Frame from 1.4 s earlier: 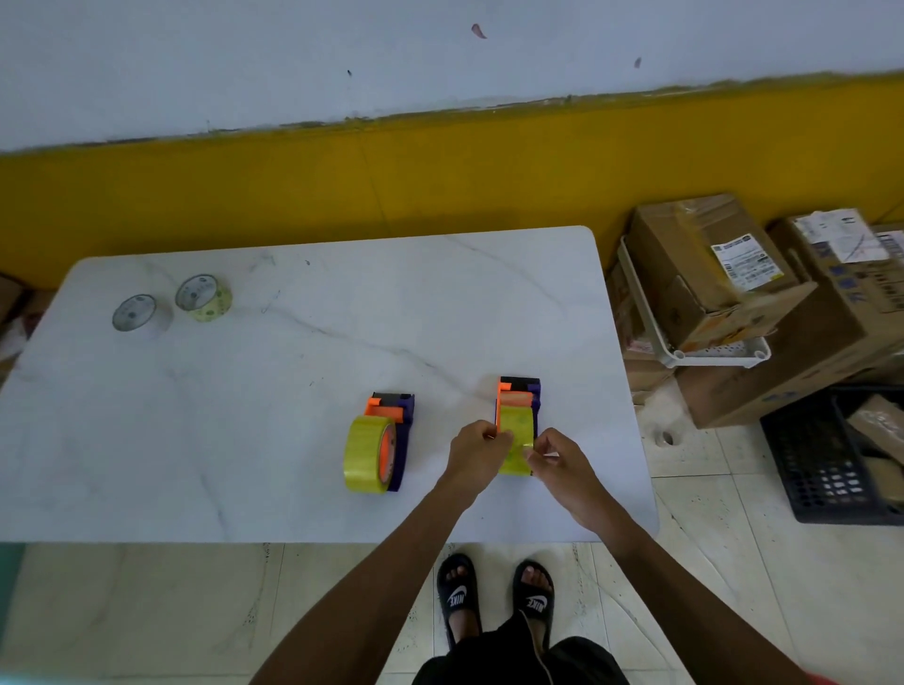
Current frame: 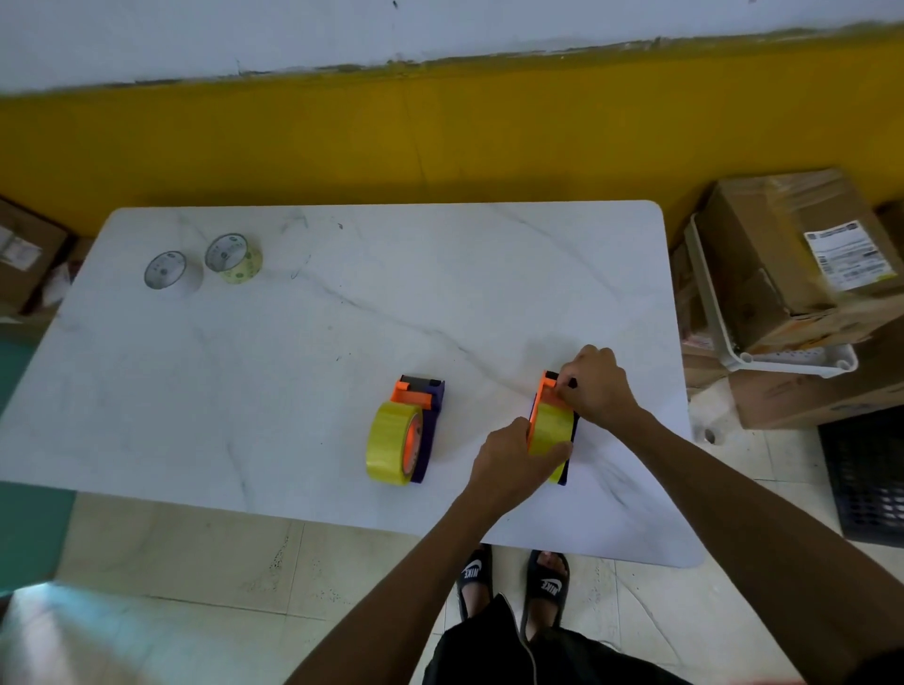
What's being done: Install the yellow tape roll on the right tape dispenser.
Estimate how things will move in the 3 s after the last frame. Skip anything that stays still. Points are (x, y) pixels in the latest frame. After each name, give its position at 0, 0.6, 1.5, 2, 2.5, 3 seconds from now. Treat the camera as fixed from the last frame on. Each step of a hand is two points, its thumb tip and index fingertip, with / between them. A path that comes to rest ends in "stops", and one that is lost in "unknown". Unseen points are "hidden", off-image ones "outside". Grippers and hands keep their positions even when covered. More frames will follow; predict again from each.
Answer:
orange and blue tape dispenser with yellow tape roll: (554, 425) (545, 428) (537, 419) (528, 407) (522, 423) (523, 430)
left hand: (568, 441)/(536, 448) (563, 468)/(511, 446) (537, 475)/(504, 449) (559, 419)/(511, 424) (543, 436)/(513, 442) (561, 422)/(496, 399)
right hand: (561, 387)/(561, 398) (580, 357)/(586, 368) (567, 402)/(555, 391) (573, 392)/(516, 404) (560, 450)/(500, 484) (598, 370)/(570, 409)

